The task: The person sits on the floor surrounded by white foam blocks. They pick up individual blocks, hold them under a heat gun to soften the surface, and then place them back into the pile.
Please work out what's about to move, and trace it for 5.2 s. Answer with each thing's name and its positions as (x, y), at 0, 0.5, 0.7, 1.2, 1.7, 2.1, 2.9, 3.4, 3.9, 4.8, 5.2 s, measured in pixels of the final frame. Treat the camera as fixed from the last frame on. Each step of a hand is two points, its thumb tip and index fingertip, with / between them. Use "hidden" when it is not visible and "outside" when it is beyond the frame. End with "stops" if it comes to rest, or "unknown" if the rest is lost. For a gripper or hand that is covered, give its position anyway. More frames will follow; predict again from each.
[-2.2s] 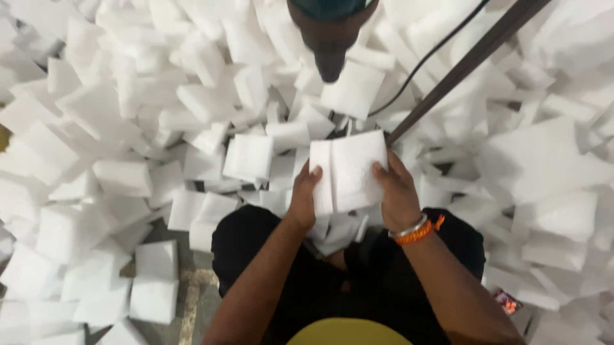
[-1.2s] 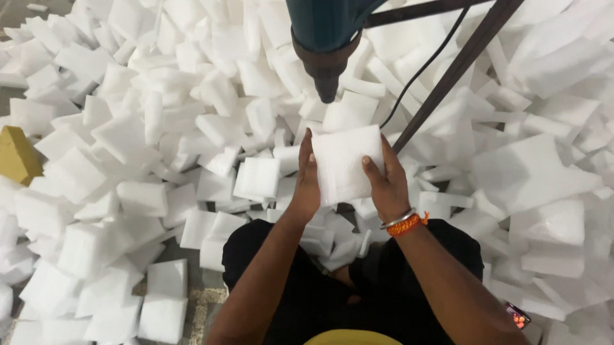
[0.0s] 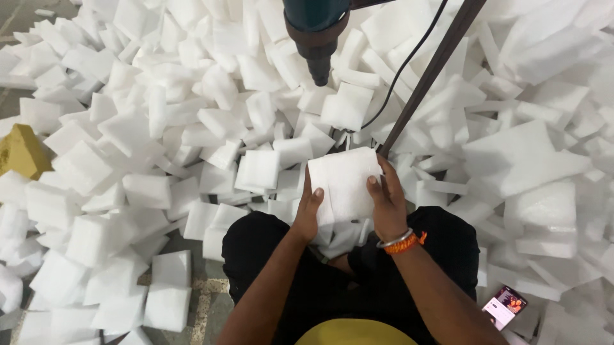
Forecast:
white foam corner block: (344, 185) (340, 109) (343, 83) (342, 119) (337, 185) (335, 203) (328, 100) (310, 146) (239, 233) hidden hidden
left hand: (320, 186)/(313, 161) (311, 107)/(316, 92) (303, 79)/(311, 63) (308, 114)/(306, 98) (315, 188)/(303, 163) (310, 204)/(307, 193) (294, 100)/(293, 80) (293, 163)/(282, 141) (208, 239)/(202, 233) (260, 199)/(251, 188) (310, 188)/(284, 174)
right hand: (369, 178)/(375, 157) (367, 96)/(366, 84) (368, 59)/(367, 47) (362, 108)/(368, 90) (358, 177)/(356, 165) (366, 188)/(367, 167) (357, 81)/(356, 66) (333, 135)/(336, 120) (314, 201)/(309, 193) (348, 207)/(346, 201) (365, 190)/(368, 184)

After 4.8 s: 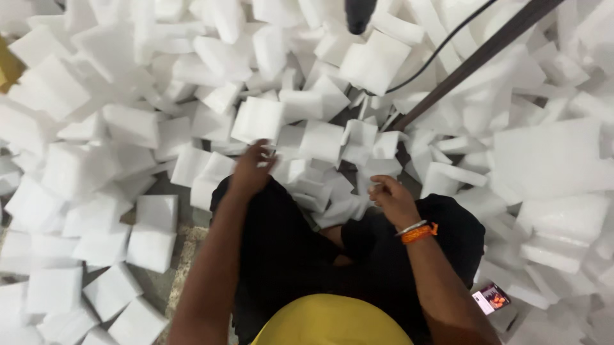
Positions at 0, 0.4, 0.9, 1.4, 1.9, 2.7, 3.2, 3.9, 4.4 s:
flat white foam square: (322, 141) (322, 141) (346, 149) (328, 160) (316, 200) (321, 203) (322, 201) (338, 112) (352, 62)
L-shaped white foam piece: hidden hidden (509, 85) (492, 159) (351, 213) (356, 203) (357, 207) (386, 114) (408, 49)
left hand: (274, 161)/(264, 145) (327, 154)/(300, 133) (338, 168)/(327, 152) (322, 181)/(313, 170) (323, 218)/(309, 191) (324, 207)/(321, 179) (332, 210)/(324, 172) (331, 106)/(347, 95) (332, 32)/(351, 14)
right hand: (371, 188)/(369, 180) (394, 173)/(398, 166) (486, 95)/(540, 60) (478, 193)/(496, 171) (354, 245)/(368, 208) (364, 225)/(381, 185) (362, 216)/(382, 186) (407, 114)/(406, 91) (428, 45)/(433, 12)

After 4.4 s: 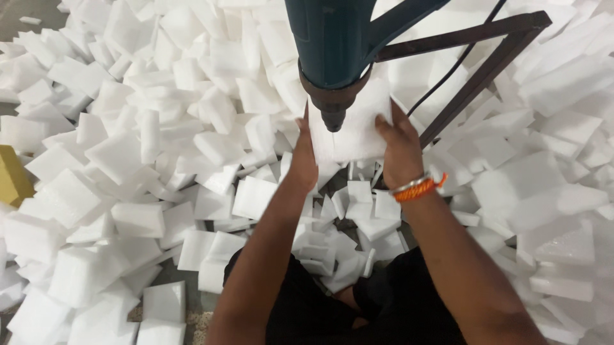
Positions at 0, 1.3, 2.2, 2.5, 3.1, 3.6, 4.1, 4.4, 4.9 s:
flat white foam square: (320, 137) (323, 250) (320, 133) (321, 132) (322, 209) (330, 236) (321, 228) (309, 181) (320, 118)
L-shaped white foam piece: (363, 123) (356, 247) (362, 117) (363, 114) (354, 205) (365, 222) (362, 233) (351, 191) (362, 111)
left hand: (300, 118)/(314, 99) (327, 256)/(312, 226) (310, 117)/(321, 116) (298, 113)/(315, 103) (313, 211)/(308, 184) (342, 282)/(312, 211) (313, 259)/(311, 204) (314, 192)/(308, 172) (311, 92)/(315, 79)
right hand: (377, 119)/(376, 94) (378, 249)/(385, 222) (381, 110)/(384, 90) (382, 107)/(386, 83) (368, 205)/(377, 182) (387, 216)/(374, 202) (377, 214)/(384, 190) (375, 176)/(378, 153) (381, 74)/(388, 62)

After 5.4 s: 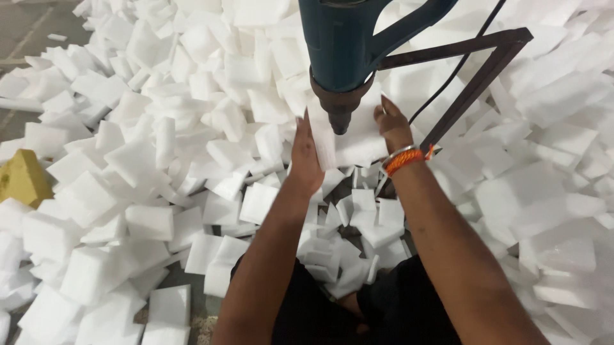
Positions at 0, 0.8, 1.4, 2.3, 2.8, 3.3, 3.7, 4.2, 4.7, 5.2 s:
flat white foam square: (323, 142) (257, 265) hidden hidden hidden hidden hidden hidden hidden hidden
L-shaped white foam piece: (361, 136) (295, 269) hidden hidden hidden hidden hidden hidden hidden hidden
flat white foam square: (258, 203) (258, 203) (258, 203) (261, 201) (251, 217) (251, 217) (253, 212) (290, 235) (333, 257) (328, 268)
L-shaped white foam piece: hidden hidden hidden hidden hidden (338, 219) (332, 227) (342, 215) (373, 250) (368, 266)
small white foam block: (294, 190) (294, 190) (294, 190) (297, 182) (315, 208) (333, 183) stops
left hand: (300, 122)/(319, 105) (257, 269)/(238, 253) outside (294, 199)/(297, 173) (302, 207)/(304, 194) (303, 218)/(296, 194) (250, 210)/(253, 202) (280, 230)/(271, 221) (336, 266)/(325, 228) (342, 277)/(318, 229)
right hand: (377, 104)/(381, 92) (342, 246)/(342, 214) (339, 250)/(336, 242) (333, 250)/(336, 243) (335, 240)/(341, 216) (341, 253)/(327, 224) (327, 257)/(325, 242) (362, 252)/(357, 228) (386, 285)/(403, 252) (378, 272)/(391, 235)

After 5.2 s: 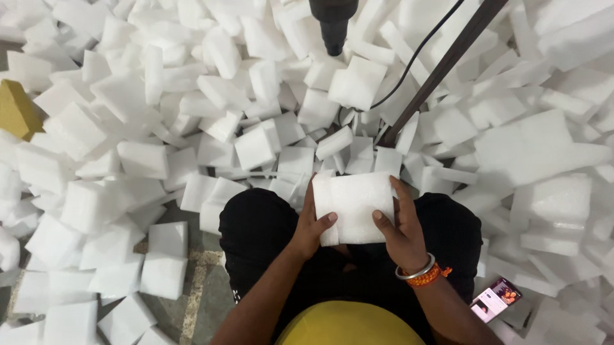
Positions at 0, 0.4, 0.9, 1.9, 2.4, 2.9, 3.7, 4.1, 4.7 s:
flat white foam square: (325, 208) (324, 187) (323, 127) (322, 121) (325, 178) (326, 168) (329, 81) (331, 56) (327, 131)
L-shaped white foam piece: (365, 208) (361, 197) (360, 128) (355, 119) (355, 170) (363, 167) (367, 81) (372, 41) (367, 128)
left hand: (339, 216)/(316, 174) (337, 201)/(314, 162) (318, 122)/(325, 111) (312, 111)/(306, 91) (316, 170)/(314, 146) (347, 203)/(311, 145) (321, 81)/(327, 65) (312, 33)/(322, 25) (325, 134)/(319, 106)
right hand: (374, 213)/(389, 179) (374, 201)/(387, 171) (376, 119)/(375, 101) (371, 108)/(379, 87) (370, 162)/(375, 138) (379, 161)/(383, 137) (375, 82)/(392, 55) (379, 25)/outside (371, 125)/(386, 99)

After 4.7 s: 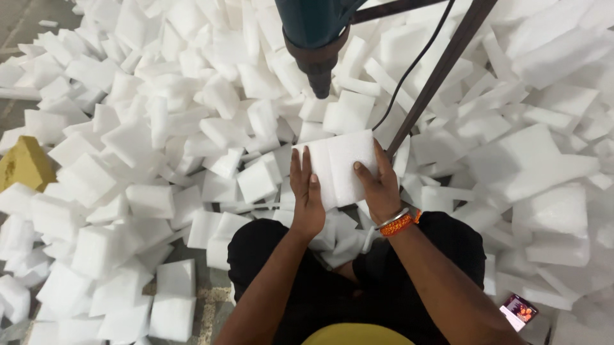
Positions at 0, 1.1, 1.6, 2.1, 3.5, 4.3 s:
flat white foam square: (315, 174) (325, 200) (305, 136) (310, 158) (308, 128) outside
L-shaped white foam piece: (353, 167) (362, 203) (347, 143) (344, 161) (341, 136) outside
left hand: (313, 176)/(307, 150) (321, 227)/(315, 178) (310, 148)/(308, 121) (319, 172)/(308, 144) (291, 125)/(292, 112) outside
right hand: (356, 165)/(368, 139) (371, 186)/(383, 159) (362, 129)/(365, 108) (350, 144)/(353, 129) (346, 130)/(353, 121) (326, 243)/(324, 230)

